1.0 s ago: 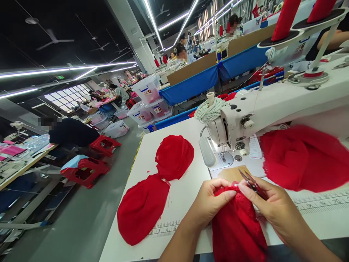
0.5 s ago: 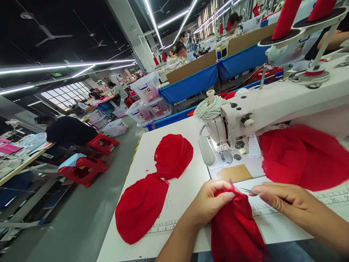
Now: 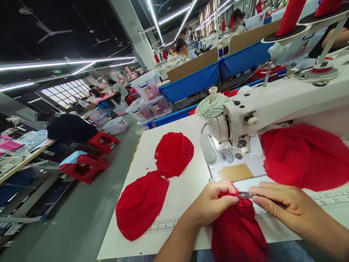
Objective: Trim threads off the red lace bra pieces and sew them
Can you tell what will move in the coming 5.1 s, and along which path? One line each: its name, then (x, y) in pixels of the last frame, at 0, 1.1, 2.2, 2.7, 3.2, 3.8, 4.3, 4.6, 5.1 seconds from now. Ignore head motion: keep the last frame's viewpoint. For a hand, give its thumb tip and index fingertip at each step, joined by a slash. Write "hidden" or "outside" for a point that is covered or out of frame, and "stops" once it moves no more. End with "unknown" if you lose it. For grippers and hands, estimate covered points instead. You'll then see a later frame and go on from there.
red lace bra piece: (237, 229) (236, 238) hidden hidden (238, 245) (252, 232) (243, 228) (242, 229) (245, 231)
metal thread snips: (252, 196) (253, 203) (228, 241) (242, 207) (308, 202) stops
left hand: (247, 199)/(237, 206) (252, 213)/(241, 218) unknown
right hand: (250, 199)/(253, 209) (250, 203)/(252, 211) (225, 240)/(211, 236) (250, 211)/(242, 211) (241, 200)/(232, 203) (237, 185)/(236, 194) (245, 186)/(240, 187) (240, 192)/(234, 184) (242, 188)/(238, 188)

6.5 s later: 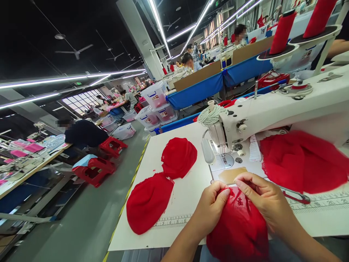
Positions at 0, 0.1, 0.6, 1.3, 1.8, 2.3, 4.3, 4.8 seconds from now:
red lace bra piece: (238, 224) (236, 224) (234, 226) (216, 218) (215, 218) (218, 222) (221, 220) (225, 229)
metal thread snips: (289, 194) (289, 194) (289, 194) (268, 184) (268, 183) (259, 209) hidden hidden
left hand: (231, 190)/(231, 198) (232, 193)/(231, 196) (229, 192)/(230, 194) (212, 180)/(213, 182) (210, 169)/(205, 177) (216, 172)/(213, 181) (211, 181)/(216, 172) (240, 194)/(227, 174)
right hand: (235, 181)/(235, 187) (238, 181)/(238, 186) (233, 184)/(232, 191) (265, 185)/(263, 183) (269, 183)/(265, 179) (237, 198)/(232, 203) unknown

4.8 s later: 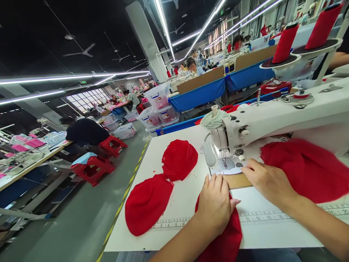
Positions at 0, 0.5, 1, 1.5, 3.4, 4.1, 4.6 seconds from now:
red lace bra piece: (224, 234) (224, 226) (223, 224) (224, 223) (216, 220) (238, 229) (237, 237)
left hand: (240, 200)/(227, 179) (241, 191)/(225, 170) (238, 188)/(224, 168) (237, 187)/(224, 169) (208, 179)/(207, 179) (227, 192)/(227, 199) (228, 198)/(231, 204)
right hand: (253, 168)/(251, 177) (251, 168)/(243, 176) (248, 168)/(238, 169) (245, 169)/(238, 168) (243, 172)/(238, 179) (235, 196)/(242, 207) (233, 202)/(230, 201)

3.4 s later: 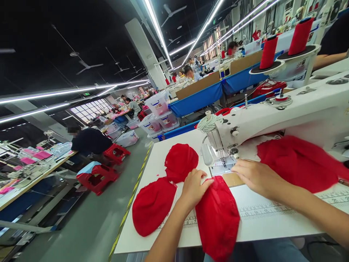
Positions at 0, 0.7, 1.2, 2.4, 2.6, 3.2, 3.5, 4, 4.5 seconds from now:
red lace bra piece: (217, 217) (234, 220) (234, 226) (241, 225) (241, 227) (241, 221) (241, 221) (240, 223) (240, 225)
left hand: (208, 179)/(207, 178) (224, 188)/(225, 194) (225, 193)/(228, 198) (237, 191)/(238, 195) (238, 192)/(240, 199) (237, 190)/(240, 194) (237, 189)/(240, 195) (235, 189)/(237, 195) (234, 192)/(238, 195)
right hand: (239, 170)/(235, 177) (230, 190)/(238, 200) (229, 196)/(228, 196) (242, 190)/(232, 187) (241, 191)/(232, 192) (241, 184)/(240, 190) (238, 182)/(237, 188) (234, 189)/(229, 184) (236, 181)/(240, 192)

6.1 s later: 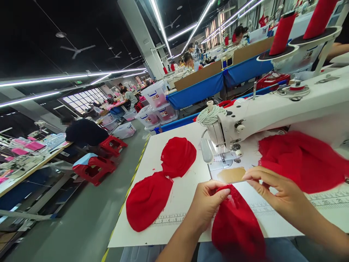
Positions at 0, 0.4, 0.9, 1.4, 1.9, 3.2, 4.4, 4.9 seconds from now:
red lace bra piece: (237, 224) (238, 228) (239, 229) (239, 233) (238, 229) (234, 227) (233, 234) (233, 236)
left hand: (235, 189)/(233, 192) (239, 194)/(237, 197) (226, 199)/(226, 202) (223, 199)/(225, 205) (220, 199)/(228, 209) (227, 194)/(227, 197) (231, 209)/(216, 208) (224, 206)/(229, 210)
right hand: (249, 181)/(244, 180) (237, 179)/(240, 187) (231, 191)/(235, 204) (231, 190)/(237, 201) (234, 186)/(243, 197) (227, 195)/(229, 199) (230, 209)/(235, 213) (228, 206)/(234, 213)

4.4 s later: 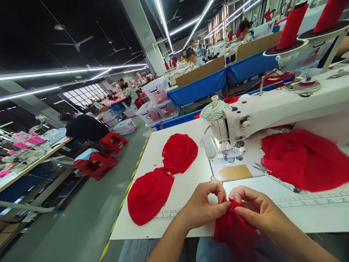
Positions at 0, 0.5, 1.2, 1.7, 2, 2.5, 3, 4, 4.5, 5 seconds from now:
red lace bra piece: (236, 230) (235, 231) (241, 225) (242, 205) (246, 192) (244, 185) (240, 181) (243, 186) stops
left hand: (234, 205)/(218, 204) (227, 202)/(232, 206) (228, 196)/(229, 198) (225, 176)/(224, 180) (224, 163)/(225, 167) (228, 166)/(228, 159) (238, 175)/(228, 163) (237, 178)/(228, 163) stops
right hand: (233, 205)/(238, 209) (231, 202)/(237, 209) (230, 192)/(229, 194) (232, 175)/(231, 178) (233, 163)/(229, 167) (235, 157)/(227, 161) (236, 155)/(230, 162) (234, 153)/(231, 159) (232, 152)/(230, 161) (233, 150)/(229, 160)

